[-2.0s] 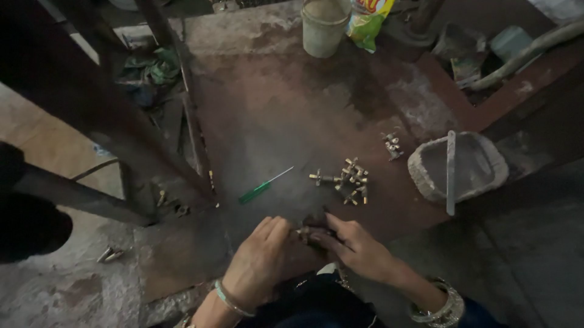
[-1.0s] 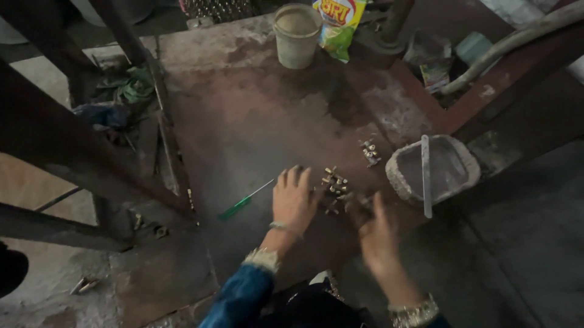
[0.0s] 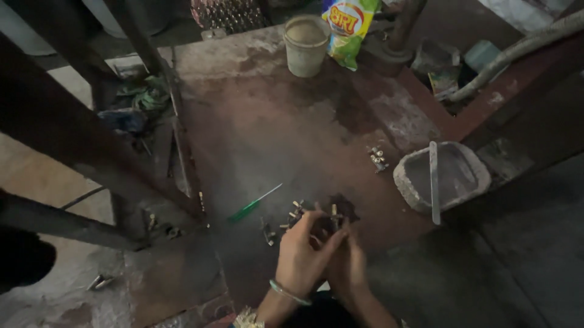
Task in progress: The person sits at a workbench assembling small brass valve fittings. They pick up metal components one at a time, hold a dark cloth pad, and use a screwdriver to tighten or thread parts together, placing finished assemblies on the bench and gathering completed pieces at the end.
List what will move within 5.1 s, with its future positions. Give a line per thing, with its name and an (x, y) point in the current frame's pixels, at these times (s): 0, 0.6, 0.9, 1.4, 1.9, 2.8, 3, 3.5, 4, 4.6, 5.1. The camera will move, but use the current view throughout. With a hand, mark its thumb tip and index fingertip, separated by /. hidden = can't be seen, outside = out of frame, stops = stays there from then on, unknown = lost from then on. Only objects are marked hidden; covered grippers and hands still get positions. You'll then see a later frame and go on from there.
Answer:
green-handled screwdriver: (255, 203) (255, 203) (260, 201) (316, 247) (306, 256) (303, 268) (300, 270) (300, 271) (302, 272) (299, 269) (297, 268)
dark cloth pad: (339, 211) (336, 224) (346, 219) (342, 213) (339, 217) (337, 220) (333, 218) stops
brass valve fitting: (335, 219) (336, 236) (354, 224) (355, 227) (353, 234) (347, 235) (346, 232) stops
left hand: (338, 233)/(326, 219) (335, 246)/(325, 233) (265, 213)/(260, 201) (300, 262)/(306, 229) (293, 276)/(310, 250) (300, 279)/(301, 258) (302, 278)/(291, 258) (302, 280)/(291, 263) stops
right hand: (349, 222)/(321, 217) (359, 227)/(329, 228) (377, 207)/(349, 206) (374, 205)/(336, 207) (376, 211)/(335, 212) (351, 221)/(344, 204) (364, 210)/(337, 209) (352, 220)/(332, 214) (344, 222)/(336, 210) (335, 230)/(351, 201) (333, 230)/(349, 201)

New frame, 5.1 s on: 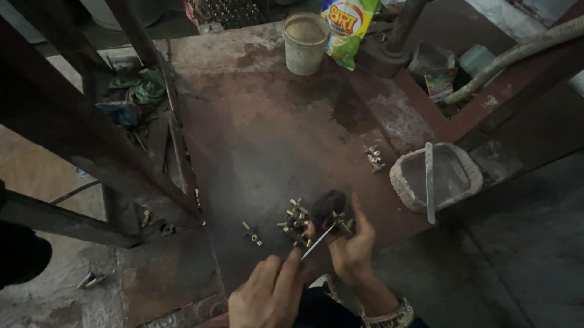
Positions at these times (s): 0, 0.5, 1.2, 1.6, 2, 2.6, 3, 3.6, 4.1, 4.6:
green-handled screwdriver: (302, 258) (303, 253) (330, 238) (340, 239) (330, 189) (249, 224) (248, 240) (274, 248) (299, 250) (299, 254)
dark cloth pad: (328, 207) (327, 207) (323, 212) (328, 218) (364, 178) (377, 202) (307, 230) (301, 223) (320, 225) (320, 215)
brass valve fitting: (341, 221) (339, 222) (335, 228) (342, 227) (348, 211) (356, 188) stops
brass valve fitting: (252, 234) (252, 234) (252, 234) (252, 234) (252, 234) (252, 234) (269, 235) (294, 241) (325, 243) (330, 231)
left hand: (299, 269)/(294, 256) (302, 266)/(297, 252) (327, 246)/(324, 224) (336, 244)/(334, 227) (329, 198)/(320, 190) (253, 230)/(245, 218) (262, 243)/(258, 231) (295, 252)/(293, 245) (319, 255)/(319, 251) (288, 278)/(296, 248)
right hand: (330, 223)/(346, 194) (342, 212)/(336, 200) (342, 208)/(323, 206) (346, 216)/(325, 213) (367, 177)/(364, 177) (369, 204)/(367, 199) (303, 239)/(300, 227) (314, 231)/(297, 232) (358, 218)/(318, 220) (366, 206)/(321, 208)

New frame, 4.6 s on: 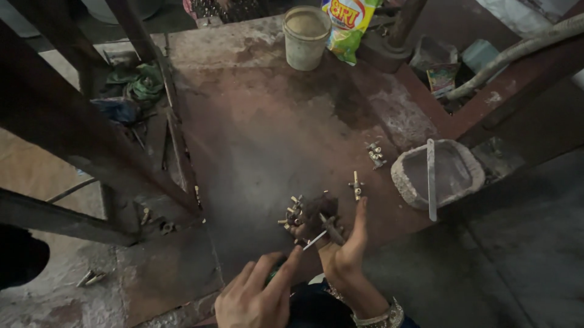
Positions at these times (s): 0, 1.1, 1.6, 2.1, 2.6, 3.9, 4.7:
green-handled screwdriver: (299, 251) (292, 268) (291, 266) (296, 264) (296, 262) (312, 242) (345, 253)
dark cloth pad: (320, 211) (320, 210) (321, 208) (324, 207) (325, 206) (316, 213) (332, 221)
brass valve fitting: (330, 229) (330, 231) (331, 230) (333, 228) (334, 228) (329, 231) (350, 238)
left hand: (288, 275)/(296, 246) (296, 279)/(290, 255) (288, 269)/(285, 246) (293, 275)/(285, 256) (296, 275)/(283, 252) (309, 255)/(302, 239) (334, 242)/(339, 221)
right hand: (367, 202)/(321, 204) (332, 227)/(358, 202) (324, 230)/(357, 204) (335, 221)/(356, 200) (334, 222)/(362, 199) (343, 211)/(329, 203) (361, 209)/(335, 212)

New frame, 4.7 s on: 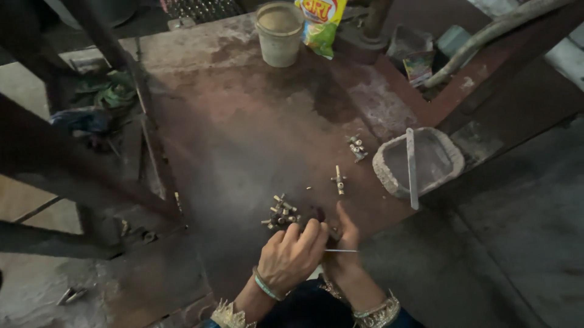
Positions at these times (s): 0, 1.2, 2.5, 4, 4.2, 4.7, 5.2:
green-handled screwdriver: (327, 251) (323, 234) (306, 217) (305, 199) (317, 178) (289, 176) (251, 220)
dark cloth pad: (316, 219) (318, 203) (323, 195) (352, 175) (357, 165) (334, 169) (352, 137)
brass valve fitting: (328, 235) (324, 220) (324, 221) (353, 188) (353, 174) (344, 177) (331, 180)
left hand: (315, 240)/(319, 218) (317, 233)/(312, 211) (312, 217)/(305, 210) (311, 203)/(303, 205) (317, 182)/(310, 176) (293, 187)/(286, 180) (256, 223)/(251, 218)
right hand: (344, 205)/(318, 209) (351, 196)/(326, 213) (332, 210)/(351, 192) (351, 201)/(379, 176) (366, 168)/(378, 152) (327, 172)/(330, 168) (346, 142)/(339, 141)

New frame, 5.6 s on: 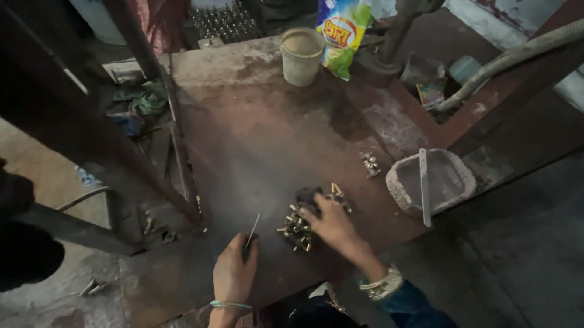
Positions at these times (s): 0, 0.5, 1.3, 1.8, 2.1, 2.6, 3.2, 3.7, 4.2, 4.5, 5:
green-handled screwdriver: (249, 239) (266, 242) (363, 180) (314, 235) (315, 249) (326, 253) (318, 265) (319, 267) (318, 272) (315, 271) (311, 275)
dark cloth pad: (309, 199) (329, 175) (378, 203) (345, 216) (337, 229) (345, 222) (341, 222) stops
brass valve fitting: hidden (318, 181) (331, 213) (340, 238) (343, 247) (357, 238) (352, 243) stops
left hand: (254, 240)/(250, 239) (272, 244)/(268, 237) (370, 180)/(362, 165) (343, 239)/(338, 229) (343, 245)/(335, 242) (317, 276)/(324, 243) (308, 280)/(323, 252) (306, 288)/(320, 258) (313, 283)/(304, 267) (311, 283)/(309, 266) (305, 283)/(304, 277)
right hand: (301, 207)/(309, 198) (320, 186)/(317, 184) (378, 196)/(370, 195) (356, 234)/(348, 227) (351, 238)/(344, 228) (390, 213)/(344, 219) (383, 222)/(355, 214) (361, 239)/(382, 214) (336, 242)/(372, 214) (346, 235)/(373, 209) (340, 235)/(367, 207)

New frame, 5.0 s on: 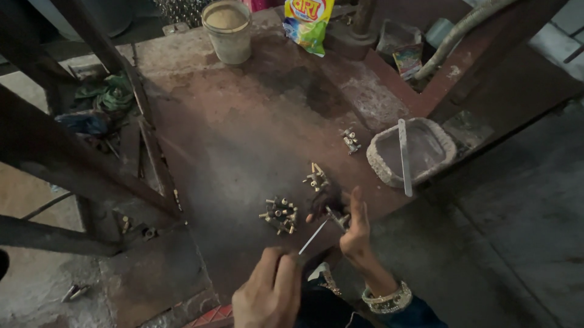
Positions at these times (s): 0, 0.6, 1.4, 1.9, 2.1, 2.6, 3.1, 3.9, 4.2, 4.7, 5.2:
green-handled screwdriver: (299, 253) (299, 251) (299, 266) (293, 258) (291, 251) (288, 249) (290, 244) (307, 242) (293, 189) (259, 198) (269, 230)
dark cloth pad: (327, 201) (329, 203) (326, 214) (324, 204) (322, 197) (321, 196) (318, 194) (304, 224) (346, 163) (353, 156) (314, 208)
brass valve fitting: (339, 219) (339, 220) (339, 233) (335, 221) (335, 215) (334, 215) (329, 213) (313, 232) (346, 168) (336, 178) (336, 178)
left hand: (293, 262)/(292, 255) (304, 261)/(290, 250) (306, 274)/(284, 256) (304, 264)/(282, 250) (301, 256)/(286, 254) (299, 249)/(281, 253) (296, 249)/(285, 246) (308, 248)/(295, 226) (294, 197)/(282, 195) (264, 206)/(261, 198) (275, 235)/(271, 225)
right hand: (330, 214)/(354, 184) (324, 223)/(358, 189) (328, 232)/(354, 201) (325, 224)/(353, 192) (329, 215)/(352, 187) (317, 216)/(352, 181) (315, 212)/(347, 180) (332, 203)/(307, 218) (356, 169)/(365, 151) (350, 168)/(354, 181) (308, 217)/(306, 206)

